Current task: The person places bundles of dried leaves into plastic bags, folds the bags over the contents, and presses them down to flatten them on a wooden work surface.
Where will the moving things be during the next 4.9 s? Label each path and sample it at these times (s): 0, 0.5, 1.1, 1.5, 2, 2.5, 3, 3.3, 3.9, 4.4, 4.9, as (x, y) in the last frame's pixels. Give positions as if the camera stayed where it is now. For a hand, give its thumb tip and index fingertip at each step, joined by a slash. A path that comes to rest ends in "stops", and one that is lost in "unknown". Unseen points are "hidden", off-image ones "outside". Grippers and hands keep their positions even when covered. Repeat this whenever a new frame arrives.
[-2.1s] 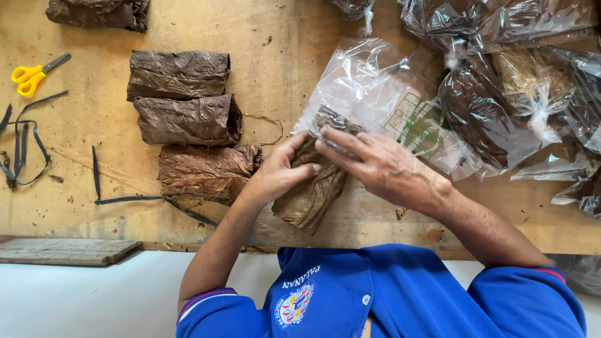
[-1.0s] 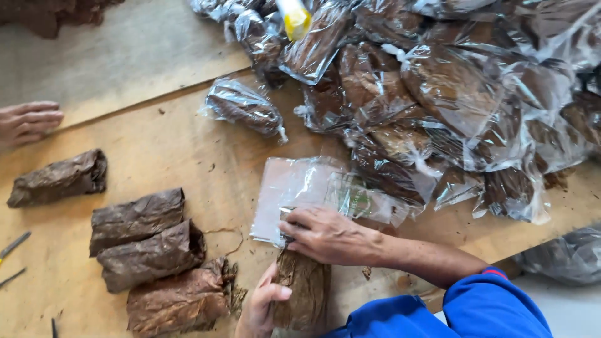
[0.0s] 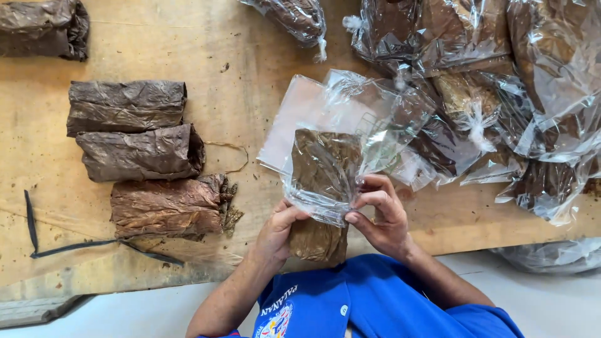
olive-brown dried leaf bundle: (322, 195) (323, 193) (331, 172) (319, 165) (265, 185) (281, 161) (336, 211) (322, 198) (351, 185) (330, 194) (353, 209)
clear plastic bag: (331, 160) (324, 166) (330, 162) (320, 160) (306, 145) (305, 137) (341, 187) (339, 169) (373, 161) (349, 174) (347, 167)
left hand: (311, 210)/(312, 198) (322, 215)/(326, 204) (305, 219)/(303, 217) (296, 216)/(291, 205) (310, 142)/(279, 91) (289, 113)/(264, 89) (230, 161)/(202, 104) (315, 210)/(308, 59) (344, 189)/(332, 167) (324, 166)/(316, 158) (347, 249)/(320, 218)
right hand: (350, 214)/(356, 202) (333, 226)/(353, 220) (345, 205)/(367, 210) (357, 190)/(367, 185) (388, 122)/(408, 117) (401, 129)/(431, 111) (462, 171)/(499, 143) (399, 181)/(438, 158) (570, 249)/(589, 89) (338, 183)/(341, 169) (357, 186)/(354, 174)

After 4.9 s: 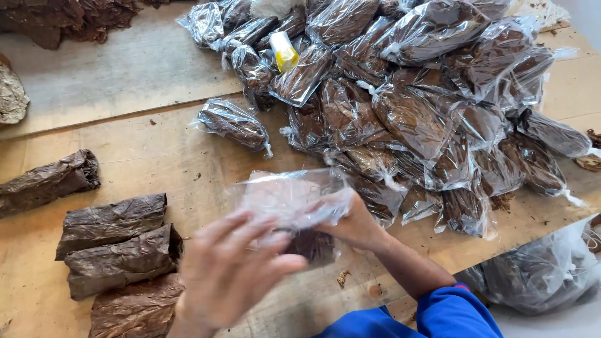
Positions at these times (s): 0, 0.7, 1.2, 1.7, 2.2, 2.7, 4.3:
olive-brown dried leaf bundle: (308, 244) (312, 253) (301, 256) (313, 239) (294, 223) (298, 228) (296, 263)
clear plastic bag: (296, 214) (292, 235) (292, 250) (306, 205) (300, 207) (312, 207) (297, 256)
left hand: (298, 257)/(275, 240) (236, 255)/(203, 206) (292, 236)/(296, 220) (279, 235)/(259, 174) (295, 199)/(291, 200) (295, 190)/(304, 183) (297, 223)/(310, 225)
right hand: (306, 225)/(302, 218) (305, 240)/(302, 234) (303, 252)/(298, 244) (317, 212)/(314, 209) (311, 209)/(315, 203) (302, 233)/(283, 180) (294, 239)/(285, 232)

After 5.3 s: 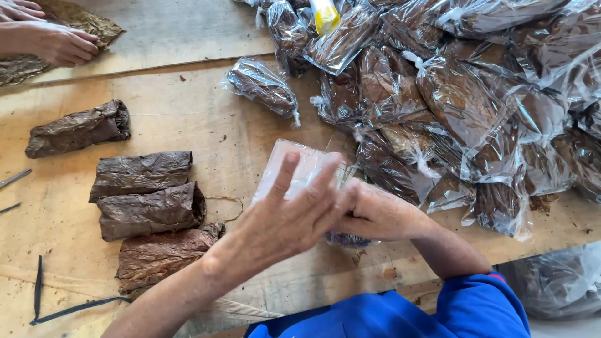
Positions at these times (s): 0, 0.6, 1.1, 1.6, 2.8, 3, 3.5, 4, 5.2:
olive-brown dried leaf bundle: (349, 237) (356, 230) (366, 205) (269, 253) (326, 171) (281, 165) (284, 132) (302, 155) (328, 202)
clear plastic bag: (347, 235) (343, 228) (352, 196) (269, 250) (330, 167) (290, 162) (290, 134) (306, 150) (324, 198)
left hand: (327, 216)/(354, 188) (323, 247)/(296, 229) (304, 203)/(307, 210) (357, 240)/(364, 238) (318, 152)/(328, 145) (333, 167)/(333, 163) (321, 158)/(319, 153) (315, 164)/(316, 161) (289, 161)/(288, 161)
right hand: (329, 227)/(339, 232) (335, 238)/(341, 225) (343, 193)/(343, 179) (389, 263)/(362, 269) (327, 149)/(321, 141) (332, 142)/(327, 137) (326, 150)/(325, 140) (323, 164)/(327, 159) (309, 197)/(317, 179)

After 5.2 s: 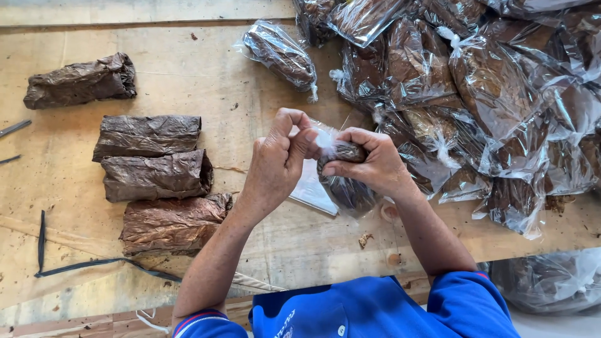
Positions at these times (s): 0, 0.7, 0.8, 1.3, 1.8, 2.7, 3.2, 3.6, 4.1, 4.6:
olive-brown dried leaf bundle: (346, 178) (331, 208) (334, 202) hidden hidden hidden hidden hidden hidden hidden
clear plastic bag: (343, 174) (325, 203) (329, 197) hidden hidden hidden hidden hidden hidden hidden
clear plastic bag: hidden hidden hidden hidden hidden (299, 222) (280, 229) (274, 256) (286, 247) (226, 241)
clear plastic bag: hidden hidden hidden hidden hidden hidden hidden hidden (298, 201) (348, 142)
left hand: (312, 130)/(310, 131) (297, 179)/(293, 167) (288, 183)/(284, 161) (253, 235)/(253, 222) (253, 255)/(253, 242) (298, 245)/(277, 208) (282, 257)/(284, 252) (253, 270)/(255, 267) (251, 267)/(217, 268) (172, 267)/(166, 279)
right hand: (324, 172)/(334, 154) (333, 210)/(319, 179) (335, 198)/(322, 176) (528, 1)/outside (350, 153)/(348, 138) (321, 235)/(323, 246) (321, 263)/(289, 208) (311, 247)/(298, 209) (338, 192)/(334, 189) (381, 105)/(390, 93)

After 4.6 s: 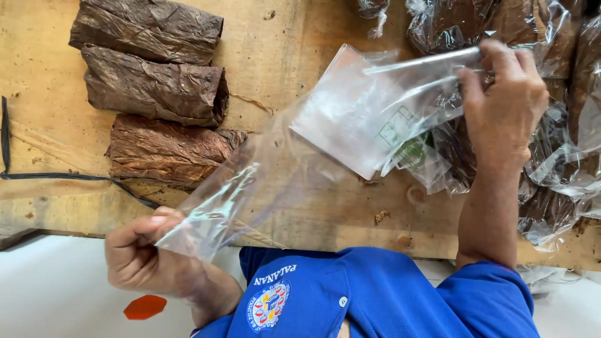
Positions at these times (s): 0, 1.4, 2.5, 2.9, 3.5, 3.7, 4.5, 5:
clear plastic bag: (239, 192) (289, 128) (313, 147) (312, 141) (310, 141) (317, 140) (313, 131) (298, 141)
clear plastic bag: (404, 99) (375, 91) stops
left hand: (172, 212)/(163, 224) (322, 194)/(317, 185) (331, 177)/(326, 177) (335, 183)/(332, 183) (343, 183)/(342, 174) (346, 187)/(342, 182) (354, 221)/(340, 201) (336, 207)/(332, 202)
right hand: (468, 62)/(490, 48) (321, 186)/(325, 160) (366, 206)/(363, 169) (351, 196)/(363, 192) (359, 214)/(356, 185) (354, 200)/(358, 194) (353, 212)/(350, 206) (354, 208)/(353, 204)

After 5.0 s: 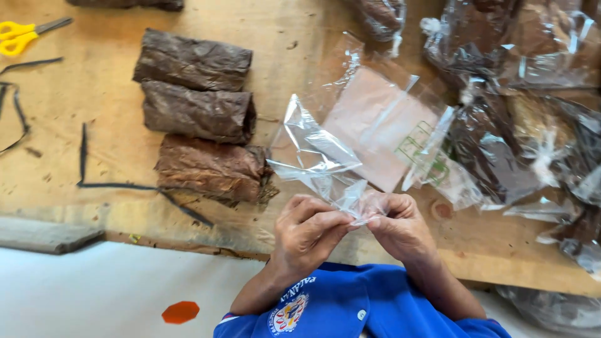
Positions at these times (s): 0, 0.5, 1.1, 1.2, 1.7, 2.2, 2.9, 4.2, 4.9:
clear plastic bag: (317, 160) (336, 180) (355, 191) (369, 168) (433, 151) (428, 153) (458, 118) (391, 184) (432, 104)
left hand: (352, 221)/(347, 217) (305, 191)/(303, 192) (350, 205)/(347, 199) (342, 195)/(340, 189) (404, 225)/(423, 219) (414, 238)/(427, 222) (426, 254)/(422, 242) (241, 100)/(248, 89) (192, 119)/(198, 100)
right hand: (372, 224)/(370, 220) (381, 216)/(382, 215) (403, 201)/(404, 219) (393, 208)/(397, 205) (406, 205)/(402, 156) (461, 159)/(439, 130) (572, 92)/(558, 8) (445, 197)/(457, 203) (406, 163)/(407, 163)

